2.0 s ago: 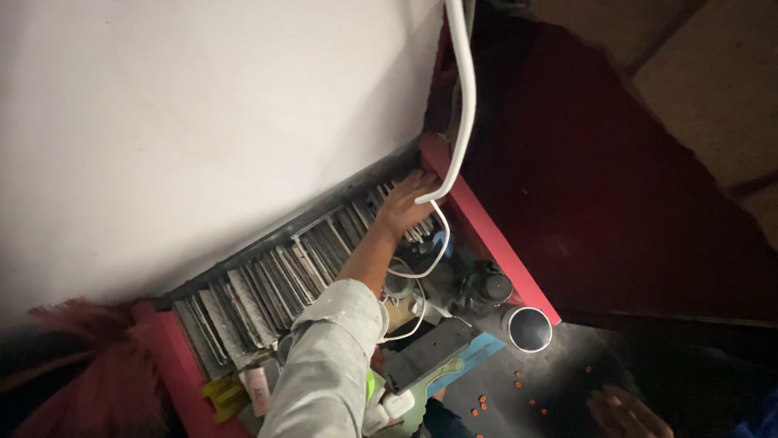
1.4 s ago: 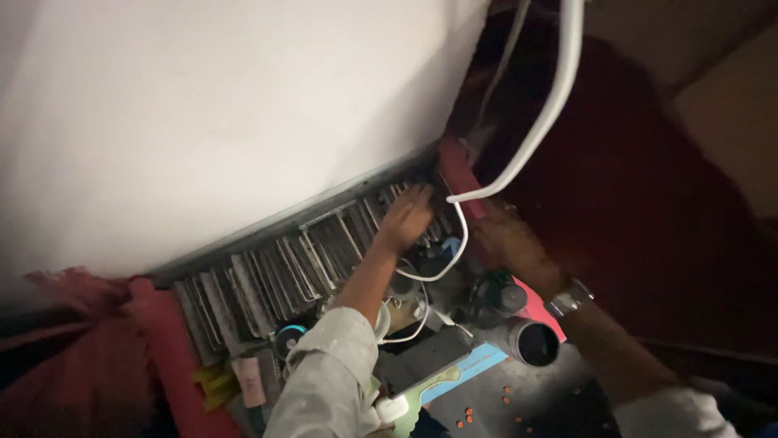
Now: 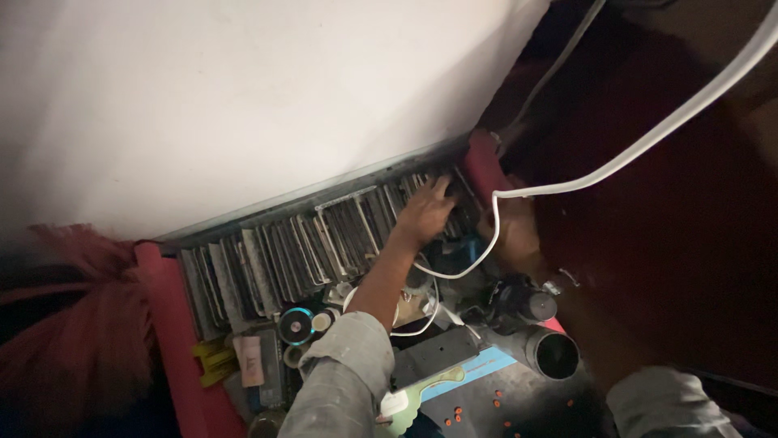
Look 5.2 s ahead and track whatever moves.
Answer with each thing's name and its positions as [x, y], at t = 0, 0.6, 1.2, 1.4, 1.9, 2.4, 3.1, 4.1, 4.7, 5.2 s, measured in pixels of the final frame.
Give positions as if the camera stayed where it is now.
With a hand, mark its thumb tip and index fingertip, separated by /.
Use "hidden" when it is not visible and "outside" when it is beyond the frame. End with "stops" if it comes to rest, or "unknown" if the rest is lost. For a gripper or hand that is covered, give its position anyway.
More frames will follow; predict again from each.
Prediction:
silver phone frame with dark diagonal strip: [470, 196] [494, 194] [515, 183] [515, 186] [526, 196] [542, 196] [514, 193] hidden hidden hidden
grey phone frame with yellow strips: hidden hidden [453, 191] [446, 191] [442, 196] [443, 190] [462, 220] [508, 180] [479, 180] hidden
left hand: [444, 207]/[457, 197] [443, 205]/[454, 197] [431, 191]/[432, 180] [424, 191]/[422, 180] [418, 198]/[418, 184] [422, 201]/[425, 187] [440, 206]/[452, 198] [450, 189]/[468, 171] [453, 228]/[461, 219] [450, 224]/[461, 216]
right hand: [481, 221]/[487, 198] [530, 202]/[534, 199] [564, 208]/[552, 205] [562, 214]/[554, 211] [574, 231]/[559, 225] [594, 234]/[575, 227] [546, 228]/[537, 201] [519, 210]/[522, 205] [494, 208]/[496, 204] [471, 226]/[480, 195]

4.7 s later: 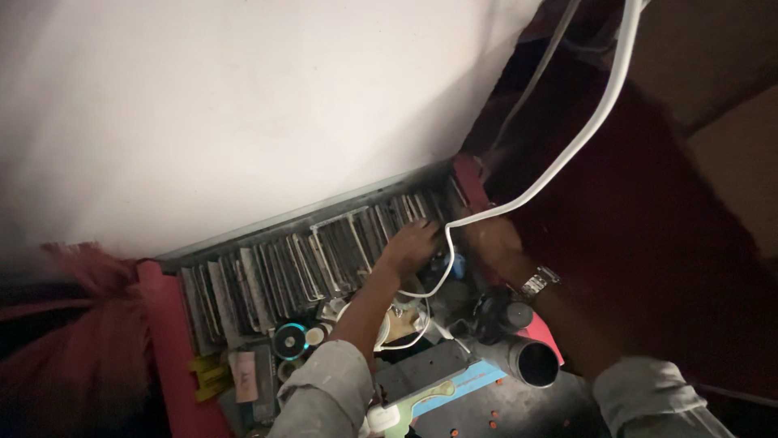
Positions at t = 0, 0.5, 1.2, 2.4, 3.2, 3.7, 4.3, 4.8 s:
plain grey phone display panel: hidden hidden [457, 216] [453, 198] [455, 206] hidden hidden hidden
left hand: [434, 248]/[442, 240] [431, 245]/[441, 236] [441, 235]/[441, 220] [444, 205]/[451, 199] [428, 239]/[430, 230] [424, 244]/[436, 233] stops
right hand: [475, 228]/[477, 224] [452, 246]/[460, 216] [474, 226]/[478, 219] [496, 211]/[488, 210] [469, 225]/[478, 222] [457, 219]/[460, 179] [459, 222]/[460, 199] [464, 213]/[481, 174]

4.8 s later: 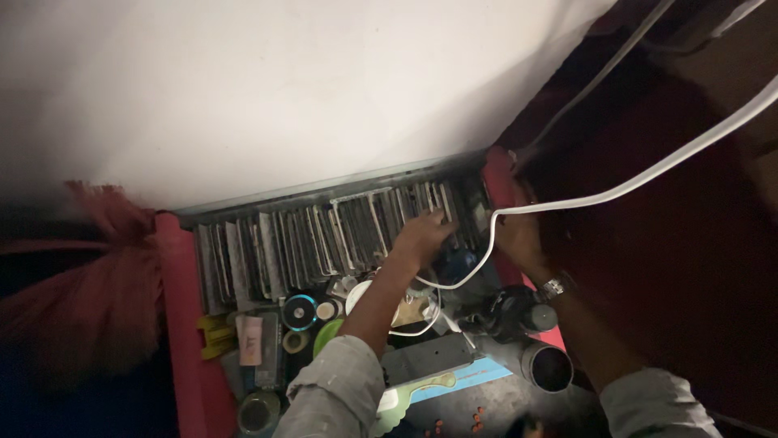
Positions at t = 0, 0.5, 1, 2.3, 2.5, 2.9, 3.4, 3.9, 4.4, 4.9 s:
silver phone frame with two dark slots: hidden hidden hidden hidden hidden hidden hidden hidden [463, 211] [480, 213]
right hand: [488, 212]/[513, 175] [489, 214]/[504, 190] [478, 234]/[482, 215] [473, 229]/[468, 204] [470, 230]/[462, 213] [470, 236]/[474, 218] [475, 226]/[480, 213] [471, 241]/[480, 220] [471, 237]/[484, 232] [488, 216]/[493, 224]

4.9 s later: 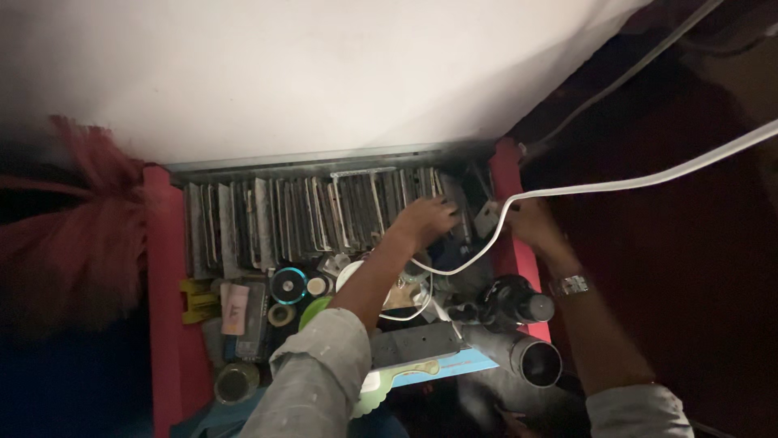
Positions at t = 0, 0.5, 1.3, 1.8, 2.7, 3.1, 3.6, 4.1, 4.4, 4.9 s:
silver phone frame with two dark slots: [485, 204] [515, 180] [503, 190] [495, 184] [472, 193] hidden hidden hidden hidden hidden
left hand: [442, 224]/[452, 219] [439, 223]/[446, 221] [436, 222]/[443, 221] [437, 222]/[443, 221] [446, 223]/[447, 216] [442, 215]/[450, 204] [435, 224]/[453, 207] [433, 234]/[446, 229] [433, 233]/[449, 227] [430, 242]/[452, 226]
right hand: [493, 208]/[496, 217] [531, 220]/[537, 211] [535, 235]/[534, 225] [524, 225]/[529, 216] [485, 219]/[491, 213] [470, 228]/[476, 218] [479, 220]/[485, 215] [491, 221]/[497, 207] [480, 224]/[487, 225] [468, 230]/[482, 226]

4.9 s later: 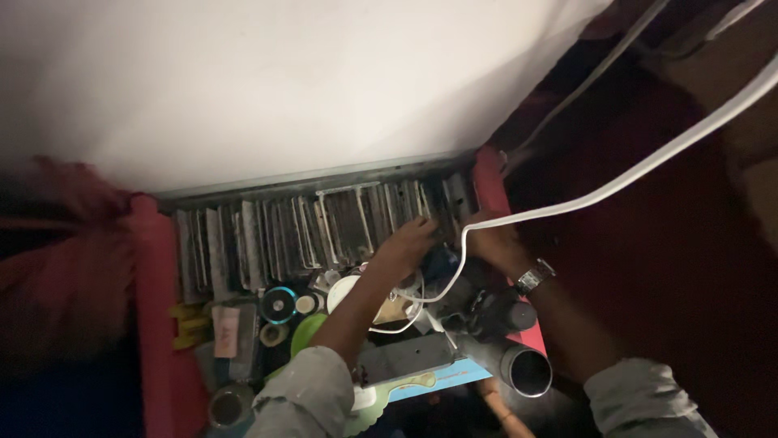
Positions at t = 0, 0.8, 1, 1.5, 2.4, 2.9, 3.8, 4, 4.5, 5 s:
dark phone panel with white patch: hidden hidden hidden hidden [455, 206] [454, 203] [450, 208] [450, 208] [456, 204] [468, 198]
right hand: [459, 240]/[473, 235] [475, 223]/[479, 219] [474, 223]/[479, 216] [460, 224]/[459, 222] [465, 223]/[479, 223] [467, 220]/[475, 218] [450, 235]/[458, 229] [450, 235]/[457, 231] [454, 236]/[458, 229] [469, 224]/[479, 222]

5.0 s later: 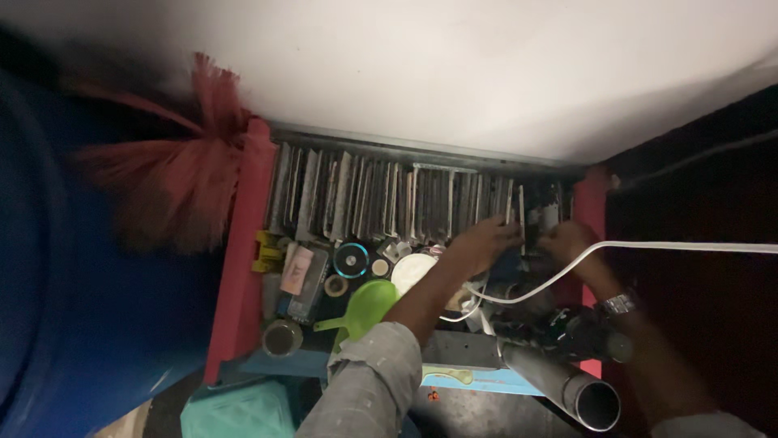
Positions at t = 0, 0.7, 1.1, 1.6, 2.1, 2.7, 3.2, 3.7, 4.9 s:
black phone frame with square sticker: hidden [541, 212] [556, 211] [659, 225] [729, 338] [732, 350] [554, 228] hidden hidden
right hand: [541, 242]/[551, 244] [553, 246]/[556, 248] [571, 246]/[570, 245] [659, 273]/[648, 277] [725, 405]/[713, 394] [724, 414]/[712, 404] [574, 259]/[573, 263] [539, 245]/[544, 247] [537, 246]/[550, 236]

